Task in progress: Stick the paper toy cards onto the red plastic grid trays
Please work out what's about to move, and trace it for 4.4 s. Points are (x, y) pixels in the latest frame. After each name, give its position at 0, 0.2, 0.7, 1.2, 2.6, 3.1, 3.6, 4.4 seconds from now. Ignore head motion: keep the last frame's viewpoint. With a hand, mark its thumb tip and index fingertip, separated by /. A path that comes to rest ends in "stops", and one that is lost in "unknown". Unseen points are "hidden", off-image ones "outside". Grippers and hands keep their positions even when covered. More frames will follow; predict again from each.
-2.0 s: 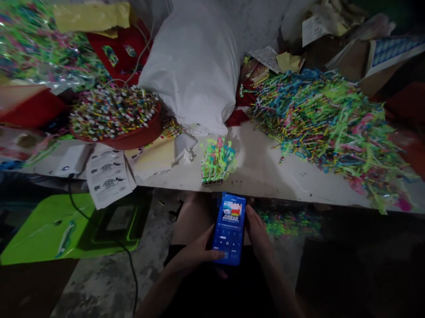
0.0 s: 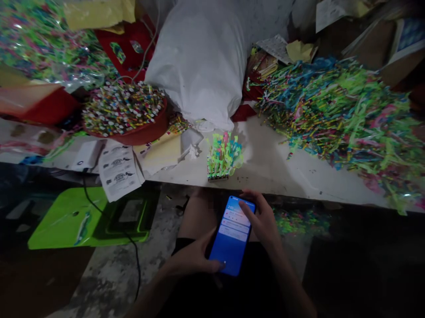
smartphone: (232, 236) (230, 236) (227, 231) (227, 230) (226, 224) (226, 224) (199, 206) (185, 170)
left hand: (225, 271)/(230, 224) (223, 269)/(230, 223) (222, 260)/(225, 220) (221, 259)/(225, 221) (221, 253)/(225, 216) (221, 252)/(226, 218) (195, 216)/(198, 202) (178, 174)/(176, 167)
right hand: (241, 202)/(243, 192) (245, 199)/(243, 193) (251, 202)/(246, 196) (248, 214)/(242, 207) (232, 229)/(236, 206) (232, 228)/(236, 206) (234, 224)/(236, 205) (239, 199)/(241, 190)

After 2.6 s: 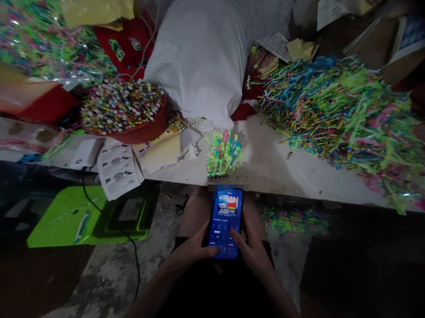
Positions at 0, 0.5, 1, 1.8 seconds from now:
smartphone: (226, 223) (226, 223) (198, 206) (184, 169)
left hand: (220, 252)/(224, 215) (220, 251)/(225, 218) (195, 215)/(197, 201) (178, 173)/(175, 166)
right hand: (231, 228)/(235, 206) (231, 228)/(235, 206) (233, 223)/(236, 205) (239, 198)/(240, 190)

